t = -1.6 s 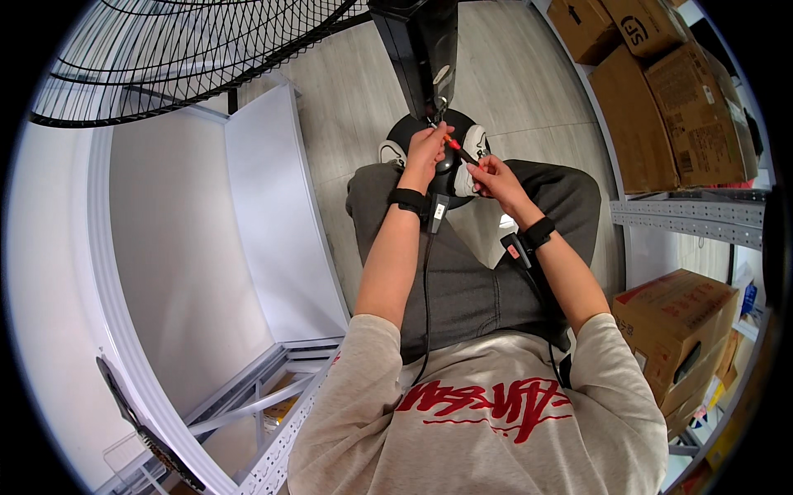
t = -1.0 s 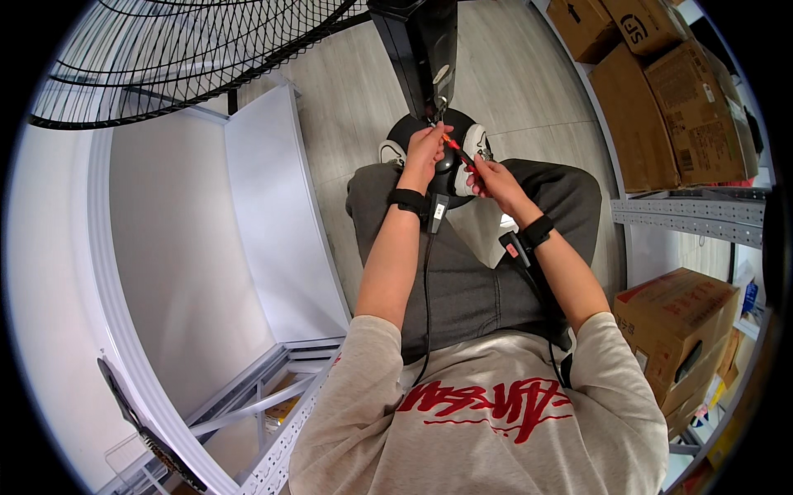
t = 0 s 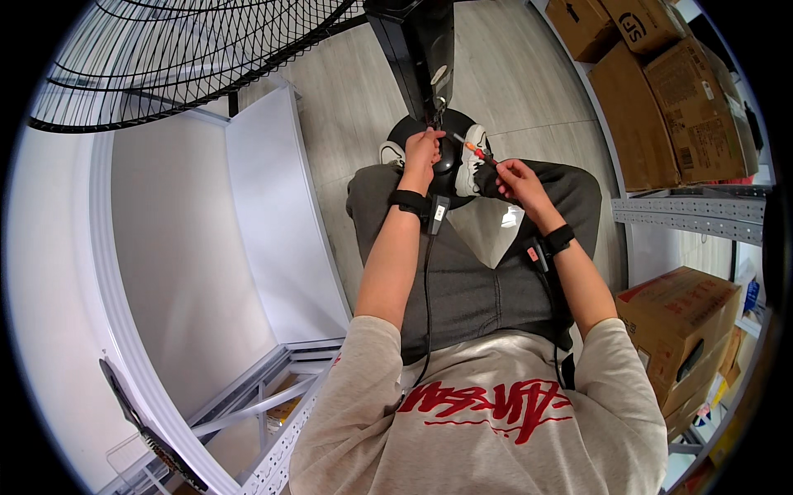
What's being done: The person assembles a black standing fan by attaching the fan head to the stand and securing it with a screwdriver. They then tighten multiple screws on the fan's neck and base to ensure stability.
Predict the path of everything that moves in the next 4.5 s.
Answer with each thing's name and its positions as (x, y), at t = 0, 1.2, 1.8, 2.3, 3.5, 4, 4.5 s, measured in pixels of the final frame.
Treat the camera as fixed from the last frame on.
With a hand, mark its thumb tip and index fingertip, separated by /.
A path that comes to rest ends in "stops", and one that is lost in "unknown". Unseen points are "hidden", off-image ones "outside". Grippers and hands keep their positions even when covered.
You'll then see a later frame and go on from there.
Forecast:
red and black screwdriver: (483, 156) (477, 117) stops
left hand: (432, 127)/(444, 134) (428, 129)/(434, 129) (456, 124)/(464, 125) (467, 106)/(472, 114) (467, 105)/(474, 112) (463, 106)/(471, 110) (472, 108)/(481, 119)
right hand: (498, 166)/(497, 171) (494, 125)/(493, 132) (493, 127)/(492, 132) (492, 131)/(497, 132) (494, 130)/(498, 125) (496, 129)/(492, 153) (498, 127)/(492, 148)

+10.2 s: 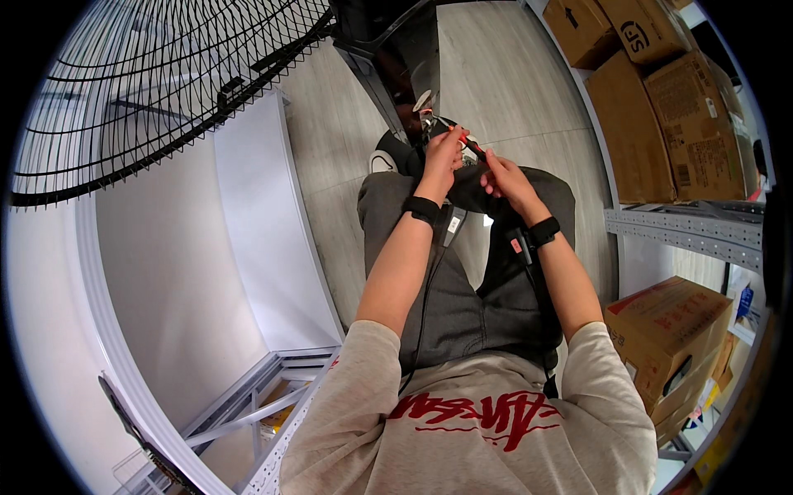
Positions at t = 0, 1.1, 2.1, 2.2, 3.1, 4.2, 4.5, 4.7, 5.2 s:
red and black screwdriver: (470, 144) (478, 145) (495, 127) (492, 126) (477, 112) (477, 111) (473, 117) (475, 112) (478, 113)
left hand: (459, 126)/(469, 134) (443, 130)/(457, 132) (415, 143)/(421, 144) (408, 141)/(412, 142) (400, 138)/(395, 114) (426, 133)/(400, 113) stops
right hand: (481, 156)/(480, 167) (498, 159)/(497, 160) (520, 145)/(516, 151) (517, 143)/(513, 149) (500, 130)/(500, 133) (505, 123)/(500, 131) (493, 137)/(492, 141) (497, 132)/(501, 129) (493, 134)/(500, 128)

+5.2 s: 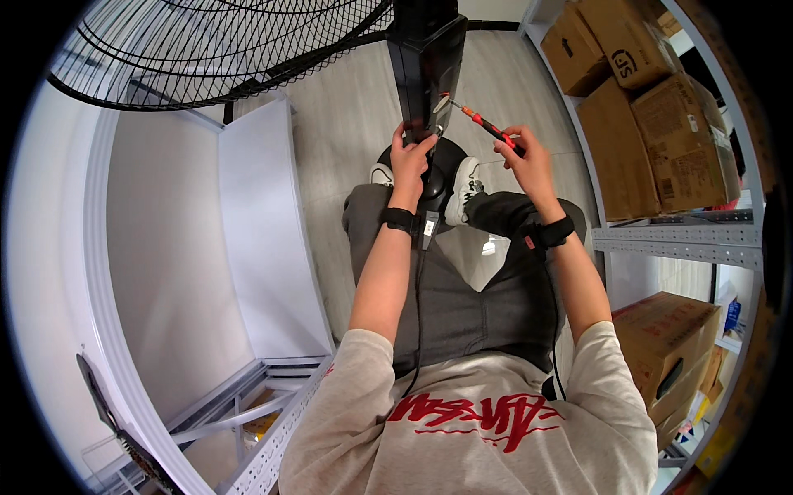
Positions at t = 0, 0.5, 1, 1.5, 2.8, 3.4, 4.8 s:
right hand: (496, 142)/(502, 137) (505, 133)/(503, 159) (502, 136)/(499, 157) stops

